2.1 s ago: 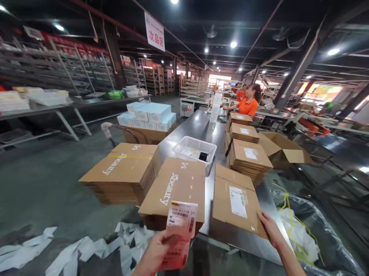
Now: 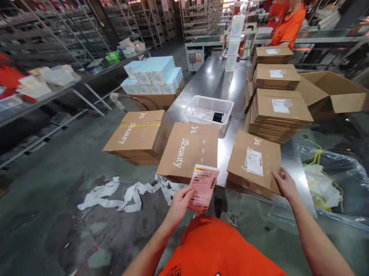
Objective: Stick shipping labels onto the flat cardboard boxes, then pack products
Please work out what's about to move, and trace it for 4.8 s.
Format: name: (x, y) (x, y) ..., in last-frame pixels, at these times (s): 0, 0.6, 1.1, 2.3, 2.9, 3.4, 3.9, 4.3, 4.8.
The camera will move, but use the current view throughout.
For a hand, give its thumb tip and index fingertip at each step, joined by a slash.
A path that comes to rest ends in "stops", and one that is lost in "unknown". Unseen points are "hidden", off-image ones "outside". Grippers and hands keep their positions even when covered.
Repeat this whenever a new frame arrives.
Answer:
strip of shipping labels: (202, 189) (186, 184) hidden (191, 188) (174, 200) (168, 171) (219, 190) (209, 192) (182, 184)
flat cardboard box: (255, 159) (245, 165) (245, 165) hidden hidden hidden hidden hidden hidden
flat cardboard box: hidden hidden hidden (190, 148) (190, 148) (190, 148) (243, 156) (255, 168) (255, 168)
white shipping label: hidden hidden (186, 151) (238, 171) (238, 171) (238, 171) hidden hidden hidden
white shipping label: hidden hidden hidden hidden (190, 150) (191, 149) (244, 164) stops
left hand: (196, 189)/(199, 190) (183, 176)/(181, 180) unknown
right hand: (269, 171)/(275, 167) (185, 174)/(190, 178) (184, 142)/(186, 133) (190, 174)/(196, 179) (187, 142)/(191, 137) (186, 149)/(186, 140) (259, 164)/(262, 159) (208, 173)/(209, 173) (186, 153)/(189, 155)

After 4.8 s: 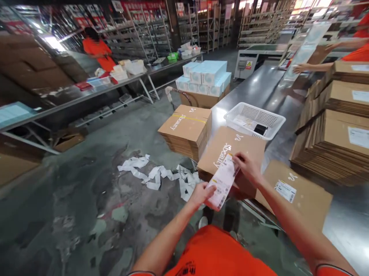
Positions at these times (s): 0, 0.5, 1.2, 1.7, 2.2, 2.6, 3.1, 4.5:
strip of shipping labels: (219, 188) (201, 169) (248, 199) (207, 176) (234, 188) (244, 200) (227, 191) (235, 199)
flat cardboard box: (234, 156) (234, 156) (283, 184) (237, 162) (269, 182) (294, 196) stops
white shipping label: (229, 167) (230, 160) (280, 200) stops
left hand: (218, 187)/(212, 193) (202, 172)/(205, 173) (247, 210)/(247, 209) (209, 174)/(206, 175) (235, 196)/(236, 195) (243, 221)/(244, 209) (225, 187)/(219, 195) (235, 197)/(230, 190)
right hand: (231, 159)/(231, 161) (214, 168)/(215, 156) (307, 202)/(305, 196) (273, 174)/(273, 170) unknown

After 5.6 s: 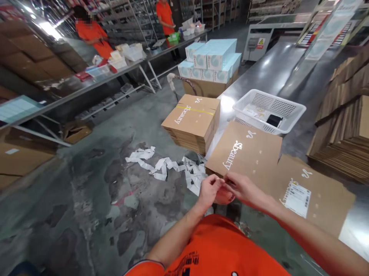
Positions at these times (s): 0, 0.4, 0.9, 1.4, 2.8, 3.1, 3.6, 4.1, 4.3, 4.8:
strip of shipping labels: (224, 192) (226, 187) (213, 167) (257, 205) (213, 166) (253, 194) (236, 182) (219, 185) (208, 168) (208, 161)
flat cardboard box: (247, 155) (247, 155) (247, 155) (312, 194) outside stops
flat cardboard box: hidden hidden hidden (252, 158) (252, 158) (290, 178) (351, 177) (246, 157) (242, 161) (246, 148)
white shipping label: hidden (238, 161) (239, 157) (310, 204) stops
white shipping label: hidden hidden hidden hidden (267, 161) (314, 187) stops
left hand: (224, 181)/(219, 187) (224, 186)/(220, 190) (209, 169)/(211, 169) (254, 207)/(253, 213) (215, 173)/(214, 173) (253, 203)/(249, 203) (239, 190)/(235, 188) (217, 176)/(215, 176) (212, 174)/(210, 174) (214, 168)/(214, 169)
right hand: (224, 182)/(228, 184) (242, 154)/(243, 156) (221, 170)/(222, 157) (327, 207)/(336, 211) (231, 169)/(232, 157) (316, 195)/(326, 196) outside (275, 170)/(278, 164) (244, 180)/(253, 164) (263, 177)/(256, 165)

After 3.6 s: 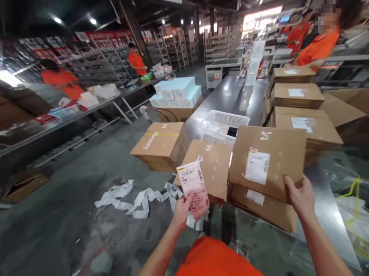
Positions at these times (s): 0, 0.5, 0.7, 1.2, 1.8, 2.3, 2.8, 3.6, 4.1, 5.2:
strip of shipping labels: (194, 189) (182, 196) (172, 183) (165, 176) (201, 198) (194, 200) (170, 194) (212, 206) (191, 196) (206, 192)
flat cardboard box: (268, 161) (202, 164) (202, 169) (200, 157) (265, 183) (265, 183) (265, 183) hidden hidden hidden
flat cardboard box: (206, 167) (206, 167) (206, 167) (206, 167) (206, 167) (206, 167) (206, 167) (262, 186) (249, 186) hidden
flat cardboard box: hidden hidden hidden hidden hidden hidden hidden (200, 166) (200, 166) (251, 176)
white shipping label: hidden hidden hidden hidden hidden hidden (196, 168) (259, 189) (259, 189) hidden
left hand: (195, 194)/(196, 195) (178, 188)/(180, 189) (174, 187)/(175, 189) (169, 180)/(173, 182) (198, 203)/(200, 207) (192, 189)/(189, 196) (173, 200)/(176, 200) (213, 211)/(216, 217) (189, 187)/(186, 193) (202, 199)/(206, 204)
right hand: (282, 176)/(287, 172) (224, 169)/(227, 164) (206, 186)/(211, 169) (212, 178)/(208, 169) (239, 197)/(238, 181) (193, 184)/(197, 188) (191, 160)/(192, 154) (253, 187)/(258, 176) (191, 185)/(194, 188) (262, 183)/(267, 182)

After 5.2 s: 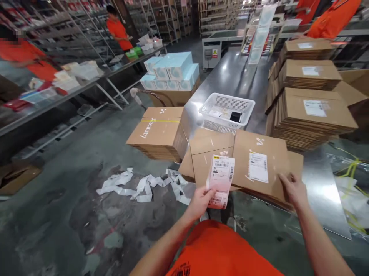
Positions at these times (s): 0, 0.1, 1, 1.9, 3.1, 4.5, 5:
strip of shipping labels: (220, 181) (221, 184) (229, 191) (224, 190) (202, 202) (233, 194) (207, 188)
flat cardboard box: (261, 163) (262, 163) (274, 166) (274, 166) (274, 166) hidden hidden
flat cardboard box: (211, 153) (211, 153) (211, 153) (211, 153) (211, 153) hidden (280, 172)
left hand: (217, 189)/(219, 192) (220, 191)/(221, 196) (234, 202)/(218, 183) (220, 194)/(219, 198) (199, 193)/(195, 199) (228, 199)/(227, 204) (206, 177)/(200, 183)

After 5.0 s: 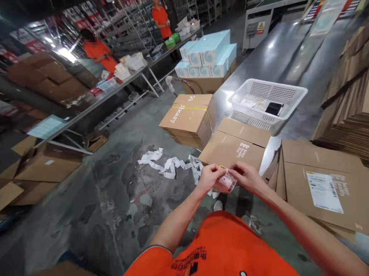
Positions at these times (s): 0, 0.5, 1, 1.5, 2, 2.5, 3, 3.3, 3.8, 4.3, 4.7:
strip of shipping labels: (226, 180) (202, 178) (217, 171) (223, 163) (262, 199) (235, 179) (202, 160) (209, 144) (248, 191) (226, 181) (212, 192)
flat cardboard box: (236, 147) (236, 147) (238, 152) (248, 151) (326, 183) (326, 183) (326, 183) (326, 183) hidden hidden hidden
flat cardboard box: hidden hidden hidden hidden (239, 143) (239, 143) (239, 143) (239, 143) (326, 183) stops
white shipping label: hidden (231, 153) (325, 187) (325, 187) (325, 187) (325, 187) (325, 187) (325, 187) hidden hidden hidden
white shipping label: hidden hidden hidden hidden hidden hidden (231, 141) (233, 143) (329, 189) stops
left hand: (226, 169)/(219, 174) (197, 178)/(197, 182) (207, 172)/(210, 177) (218, 171)/(219, 170) (259, 200)/(256, 202) (237, 170)/(232, 175) (200, 162)/(198, 167) (208, 148)/(205, 152) (243, 191)/(238, 198) (227, 171)/(222, 173) (209, 190)/(208, 193)
right hand: (229, 169)/(231, 174) (234, 141)/(237, 139) (258, 161)/(268, 155) (278, 166)/(282, 157) outside (238, 175)/(239, 178) (235, 135)/(240, 125) (230, 149)/(233, 142) (343, 184)/(359, 180) (228, 173)/(231, 179) (235, 146)/(239, 141)

